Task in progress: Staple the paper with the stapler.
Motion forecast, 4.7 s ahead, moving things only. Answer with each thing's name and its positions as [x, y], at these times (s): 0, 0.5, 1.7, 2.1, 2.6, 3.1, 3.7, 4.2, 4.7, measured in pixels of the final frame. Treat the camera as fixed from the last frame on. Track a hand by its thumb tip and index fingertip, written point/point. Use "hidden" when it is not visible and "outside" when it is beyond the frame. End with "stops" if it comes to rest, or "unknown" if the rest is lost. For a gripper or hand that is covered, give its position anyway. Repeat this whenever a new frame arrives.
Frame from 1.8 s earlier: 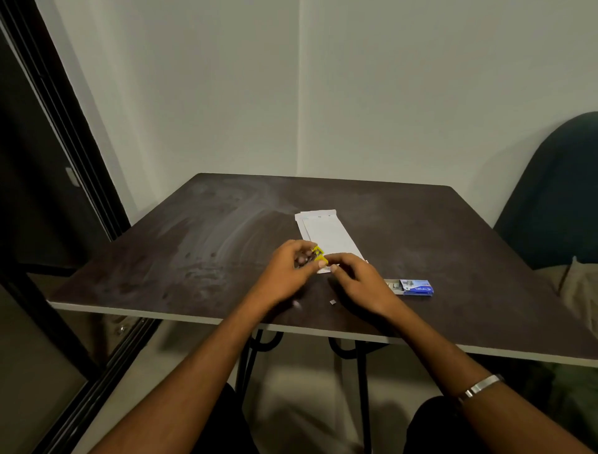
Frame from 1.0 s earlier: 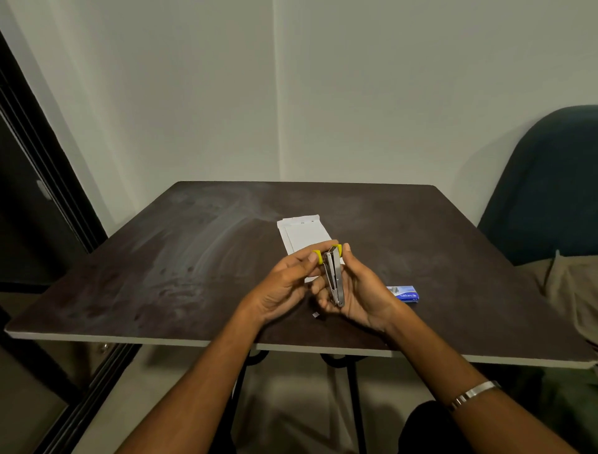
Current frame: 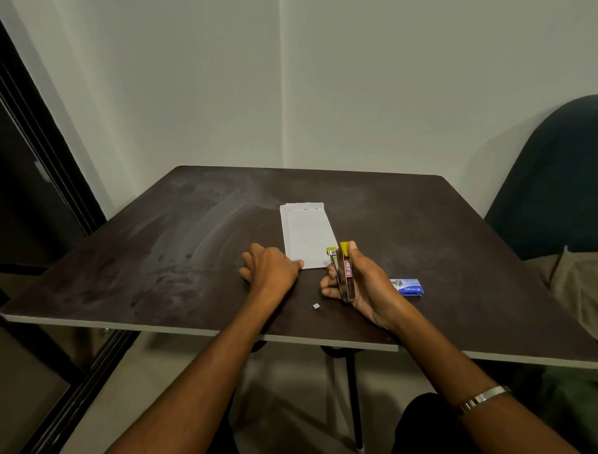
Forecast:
yellow and silver stapler: [344, 271] [341, 276] [342, 271] [343, 271] [345, 273] [343, 272] [333, 280] [310, 275] [314, 284]
stack of white paper: [308, 235] [307, 229] [300, 235] [301, 236] [303, 237] [304, 235] [294, 233] [282, 233] [282, 233]
left hand: [300, 259]/[287, 265] [302, 249]/[296, 246] [300, 249]/[297, 240] [301, 251]/[299, 242] [302, 253]/[302, 244] [300, 254]/[299, 244] [292, 256]/[293, 244] [286, 258]/[289, 246] [281, 258]/[289, 249]
right hand: [347, 241]/[326, 262] [340, 244]/[320, 262] [343, 241]/[323, 251] [342, 240]/[325, 250] [343, 242]/[326, 247] [342, 239]/[323, 253] [312, 252]/[317, 263] [293, 285]/[308, 275] [284, 276]/[299, 277]

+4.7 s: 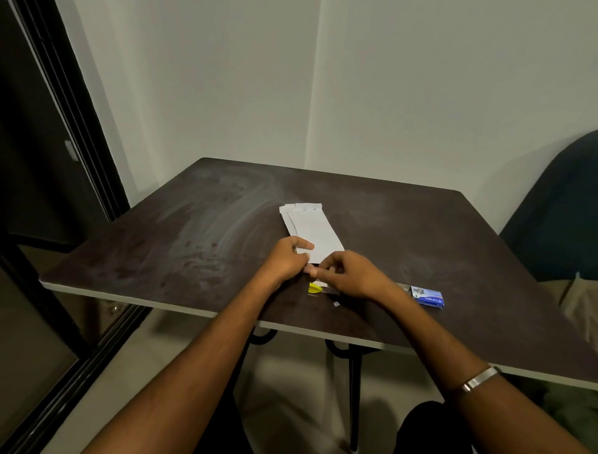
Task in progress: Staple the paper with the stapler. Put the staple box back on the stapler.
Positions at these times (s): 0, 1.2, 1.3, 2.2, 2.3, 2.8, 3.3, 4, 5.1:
stack of white paper: [312, 231] [349, 221] [362, 221] [456, 222] [456, 221] [457, 222] [459, 229] stops
small strip of staples: [336, 304] [336, 304] [336, 304] [336, 304] [336, 304] [336, 304] [336, 304] [337, 304] [405, 288]
left hand: [304, 255]/[312, 247] [350, 245]/[353, 239] [364, 245]/[366, 239] [453, 245]/[458, 241] [455, 245]/[460, 238] [454, 242]/[454, 231] [398, 254]/[398, 255] [334, 265]/[343, 269] [399, 296]/[392, 278]
right hand: [308, 272]/[320, 275] [363, 249]/[363, 239] [376, 249]/[376, 239] [470, 248]/[469, 240] [471, 248]/[470, 239] [477, 248]/[475, 238] [406, 249]/[402, 242] [341, 307]/[336, 298] [409, 290]/[408, 286]

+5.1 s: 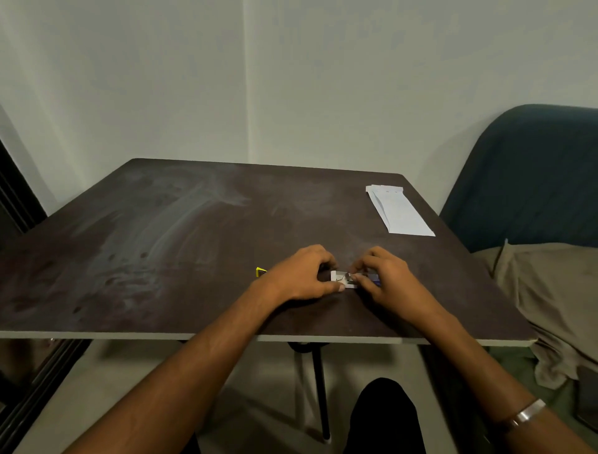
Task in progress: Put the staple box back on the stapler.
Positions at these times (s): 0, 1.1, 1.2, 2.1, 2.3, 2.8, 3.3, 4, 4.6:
yellow and silver stapler: [261, 272] [261, 272] [261, 272] [261, 272] [261, 272] [261, 272] [261, 272] [279, 284] [281, 289]
blue staple box: [363, 279] [366, 280] [366, 280] [369, 282] [369, 282] [369, 282] [370, 284] [369, 283] [325, 279]
left hand: [343, 285]/[337, 267] [333, 280]/[339, 271] [334, 279]/[339, 271] [349, 282]/[354, 274] [350, 281]/[354, 275] [356, 283]/[360, 273] [359, 288]/[365, 274] [271, 295]/[275, 267] [273, 299]/[276, 273]
right hand: [353, 278]/[352, 274] [375, 289]/[370, 274] [374, 289]/[371, 273] [374, 288]/[371, 272] [375, 289]/[371, 272] [374, 290]/[370, 272] [376, 290]/[367, 274] [375, 290]/[368, 273] [330, 288]/[327, 272]

